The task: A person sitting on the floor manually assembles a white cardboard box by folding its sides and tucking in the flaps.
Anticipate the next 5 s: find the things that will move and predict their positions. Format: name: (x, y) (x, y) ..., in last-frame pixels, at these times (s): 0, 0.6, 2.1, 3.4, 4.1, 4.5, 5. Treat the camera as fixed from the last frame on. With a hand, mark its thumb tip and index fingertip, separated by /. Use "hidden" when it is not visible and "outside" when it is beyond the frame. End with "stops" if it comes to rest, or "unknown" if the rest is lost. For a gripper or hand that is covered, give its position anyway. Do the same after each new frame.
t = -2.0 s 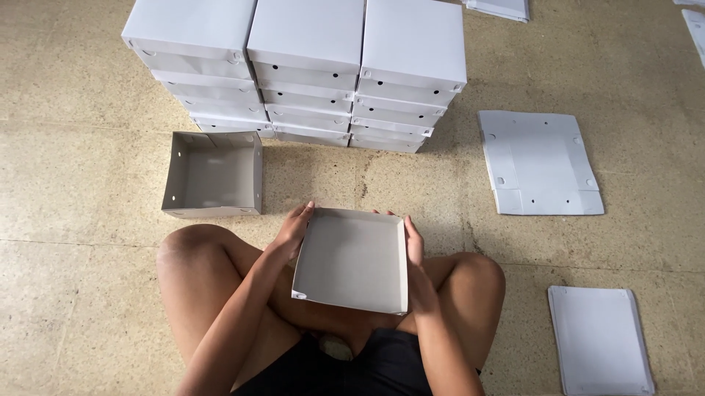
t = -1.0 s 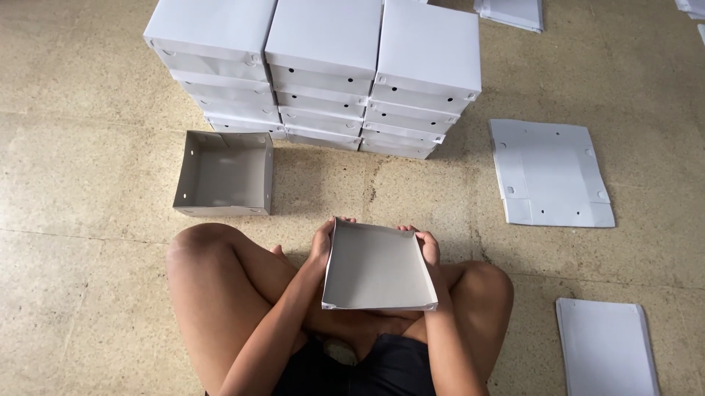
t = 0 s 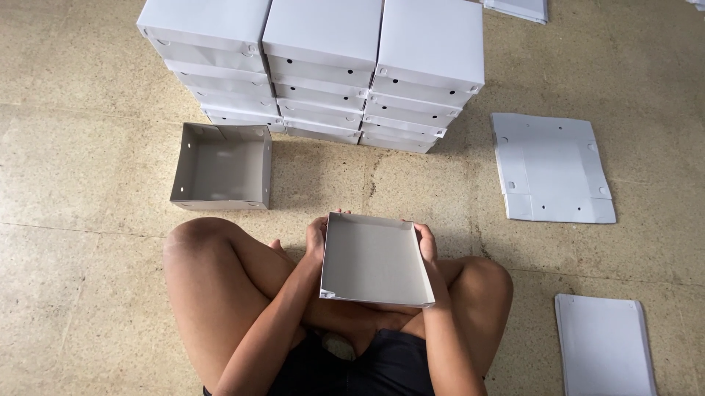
shallow white cardboard box lid: (374, 260) (374, 258) (373, 259) (375, 200) (334, 201) (343, 196) (345, 193)
left hand: (328, 218)/(338, 212) (329, 210)/(337, 213) (330, 214)/(341, 207) (335, 212)/(334, 181) (359, 248)/(360, 233) (380, 232)/(373, 227) (378, 230)/(376, 225)
right hand: (416, 222)/(407, 221) (417, 223)/(408, 224) (414, 221)/(408, 227) (430, 214)/(424, 214) (369, 234)/(372, 233) (383, 226)/(382, 233) (378, 231)/(374, 237)

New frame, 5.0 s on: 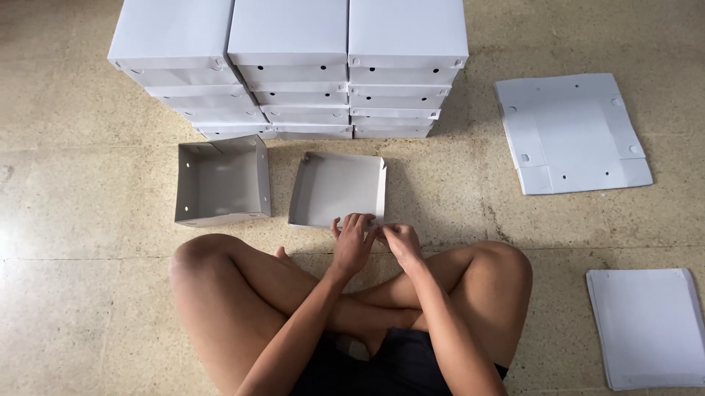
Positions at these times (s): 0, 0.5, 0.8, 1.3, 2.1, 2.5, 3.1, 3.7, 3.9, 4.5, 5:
shallow white cardboard box lid: (338, 191) (338, 187) (339, 187) (338, 188) (337, 189) (334, 190) (339, 192) (351, 193) (351, 193) (370, 191) (367, 186)
left hand: (374, 227)/(372, 222) (373, 225)/(369, 227) (375, 224)/(370, 226) (372, 228)/(371, 228) (374, 228)/(373, 229) (368, 227)/(368, 231) (368, 239)/(362, 238) (360, 242)/(365, 244) (361, 242)/(366, 240) (356, 240)/(361, 224) (341, 236)/(348, 234)
right hand: (378, 226)/(376, 233) (376, 223)/(377, 224) (376, 223)/(377, 223) (377, 225)/(377, 223) (377, 224)/(377, 227) (375, 230)/(375, 229) (367, 242)/(371, 245) (382, 243)/(372, 240) (383, 246)/(374, 246) (371, 236)/(364, 233) (377, 235)/(393, 205)

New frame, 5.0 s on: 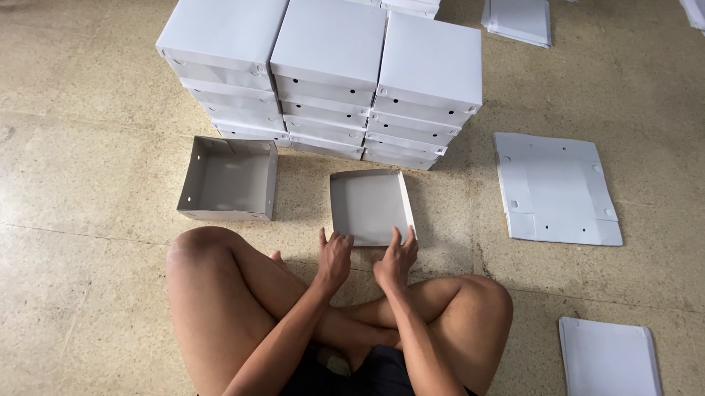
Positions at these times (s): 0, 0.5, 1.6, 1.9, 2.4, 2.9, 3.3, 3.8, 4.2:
shallow white cardboard box lid: (371, 207) (365, 204) (376, 197) (372, 201) (366, 200) (365, 198) (347, 206) (330, 218) (325, 221)
left hand: (340, 251)/(347, 250) (339, 250)/(343, 233) (344, 229)/(333, 214) (337, 233)/(332, 220) (344, 236)/(331, 222) (359, 253)/(328, 225) (376, 263)/(377, 225) (374, 235)/(376, 224) (372, 234)/(370, 232)
right hand: (374, 255)/(393, 228) (384, 250)/(411, 228) (404, 231)/(420, 225) (405, 232)/(410, 227) (391, 234)/(406, 225) (386, 230)/(405, 220) (378, 243)/(390, 230) (374, 243)/(377, 221) (365, 244)/(367, 222)

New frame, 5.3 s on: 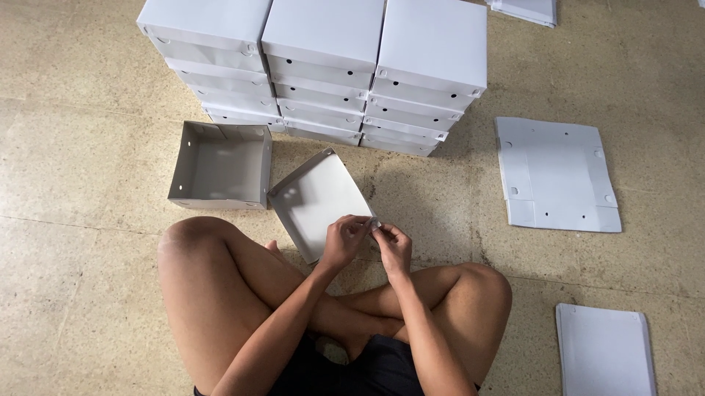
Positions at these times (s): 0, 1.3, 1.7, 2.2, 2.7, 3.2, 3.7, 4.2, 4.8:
shallow white cardboard box lid: (322, 207) (324, 231) stops

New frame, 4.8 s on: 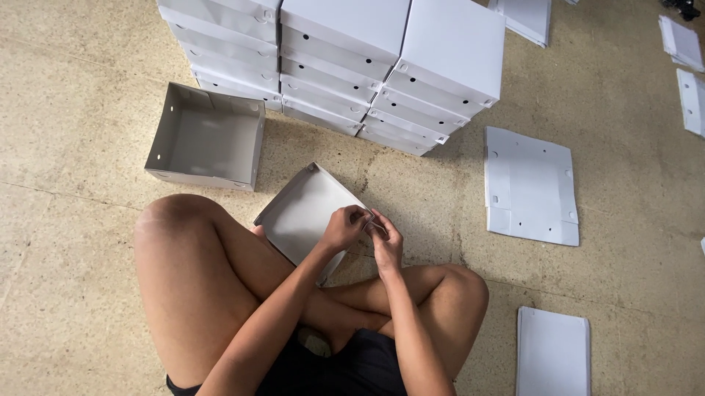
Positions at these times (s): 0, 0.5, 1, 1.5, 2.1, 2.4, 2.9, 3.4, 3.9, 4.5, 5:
shallow white cardboard box lid: (312, 218) (317, 211) (326, 195) (339, 185) (338, 184) (339, 186) (346, 186) (341, 185) (345, 188) (360, 206) (365, 267)
left hand: (366, 218)/(367, 219) (371, 223)/(373, 221) (356, 236)/(357, 235) (361, 234)/(355, 234) (357, 234)/(355, 234) (356, 238)/(354, 234) (302, 207)/(310, 198) (293, 207)/(299, 211) (302, 215)/(293, 178) (328, 197)/(317, 184) (285, 316)/(267, 260)
right hand: (368, 225)/(375, 209) (369, 223)/(378, 209) (366, 230)/(374, 217) (369, 236)/(367, 233) (366, 234)/(365, 234) (375, 228)/(369, 231) (358, 236)/(374, 216) (358, 236)/(362, 238) (355, 233)/(376, 221) (393, 235)/(388, 234) (432, 337)/(417, 342)

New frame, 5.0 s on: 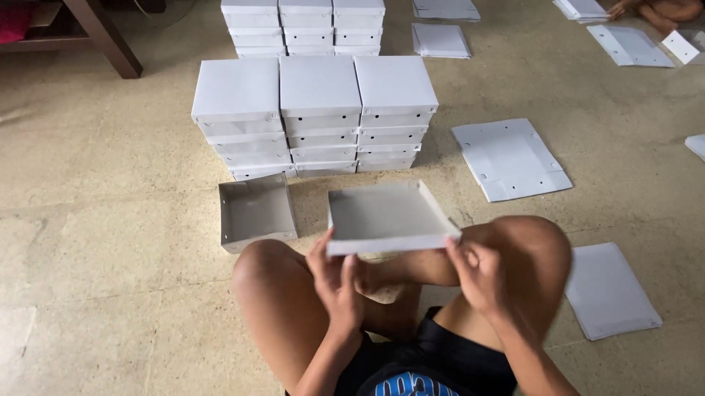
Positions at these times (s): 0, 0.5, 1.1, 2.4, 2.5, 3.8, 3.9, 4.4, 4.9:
shallow white cardboard box lid: (388, 218) (353, 309) (392, 277) (361, 230) (363, 231) (378, 226) (381, 228) (384, 221) (382, 212)
left hand: (353, 259)/(330, 230) (280, 285)/(295, 256) (325, 288)/(353, 272) (342, 256)/(343, 260) (341, 257)/(347, 260) (354, 249)/(342, 243) (360, 250)/(350, 241) (363, 253)/(353, 241) (362, 255)/(354, 247)
right hand: (449, 247)/(445, 260) (415, 357)/(374, 349) (392, 264)/(374, 240) (393, 250)/(380, 203) (395, 247)/(387, 193) (399, 218)/(404, 205) (400, 216)/(404, 205) (398, 216)/(407, 199) (396, 209)/(396, 199)

